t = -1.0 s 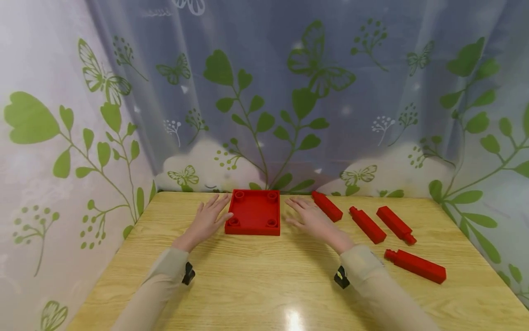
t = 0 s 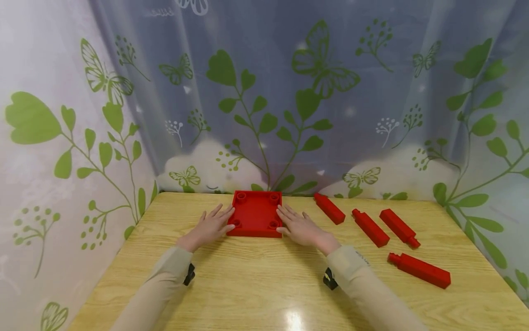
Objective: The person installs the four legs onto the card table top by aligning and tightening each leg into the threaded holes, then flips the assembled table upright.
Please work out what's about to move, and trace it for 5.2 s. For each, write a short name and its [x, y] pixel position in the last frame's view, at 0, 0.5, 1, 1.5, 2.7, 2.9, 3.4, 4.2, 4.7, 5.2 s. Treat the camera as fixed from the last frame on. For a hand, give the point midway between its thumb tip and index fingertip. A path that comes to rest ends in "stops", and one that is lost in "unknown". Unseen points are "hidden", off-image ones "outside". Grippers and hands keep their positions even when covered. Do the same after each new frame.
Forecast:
red square table top: [256, 213] [260, 216] [264, 218] [271, 222] [286, 231] [289, 233] [295, 238] [300, 247] stops
left hand: [236, 215] [239, 218] [243, 221] [249, 225] [263, 234] unknown

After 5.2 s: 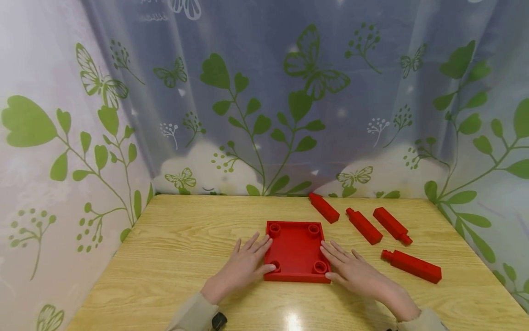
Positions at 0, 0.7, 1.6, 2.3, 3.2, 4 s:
red table leg: [412, 266] [412, 266] [412, 266] [412, 264] [411, 258] [384, 236]

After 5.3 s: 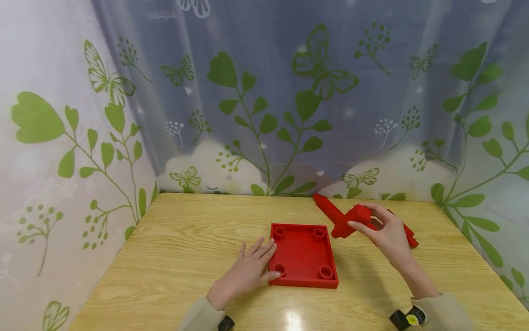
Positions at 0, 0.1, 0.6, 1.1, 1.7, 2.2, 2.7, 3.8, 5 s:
red table leg: [351, 222] [348, 221] [330, 215] [307, 210] [287, 212] [281, 217] stops
right hand: [349, 212] [345, 210] [325, 202] [303, 199] [283, 202] [276, 205] [275, 207] [278, 207] [273, 209]

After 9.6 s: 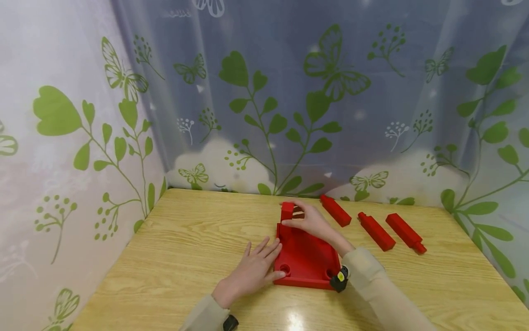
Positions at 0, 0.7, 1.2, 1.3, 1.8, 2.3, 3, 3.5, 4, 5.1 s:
red table leg: [336, 211] [336, 211] [336, 211] [336, 211] [336, 211] [336, 211] [336, 211] [335, 210] [335, 211] [345, 201]
right hand: [282, 210] [283, 210] [284, 211] [284, 210] [298, 205] [325, 200] [334, 206] [334, 210] [335, 210] [342, 192]

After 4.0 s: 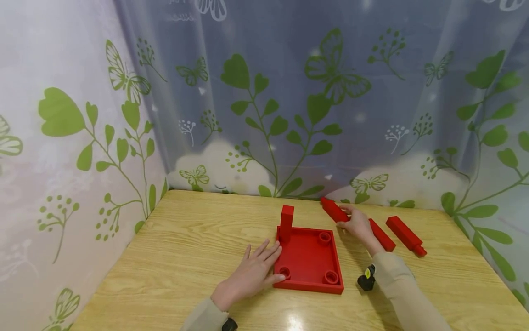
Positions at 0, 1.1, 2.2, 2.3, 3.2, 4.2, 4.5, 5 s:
red table leg: [336, 212] [345, 203] [332, 220] stops
right hand: [335, 212] [342, 194] [329, 205] [328, 206] [325, 210] [321, 212] [322, 213] [324, 216]

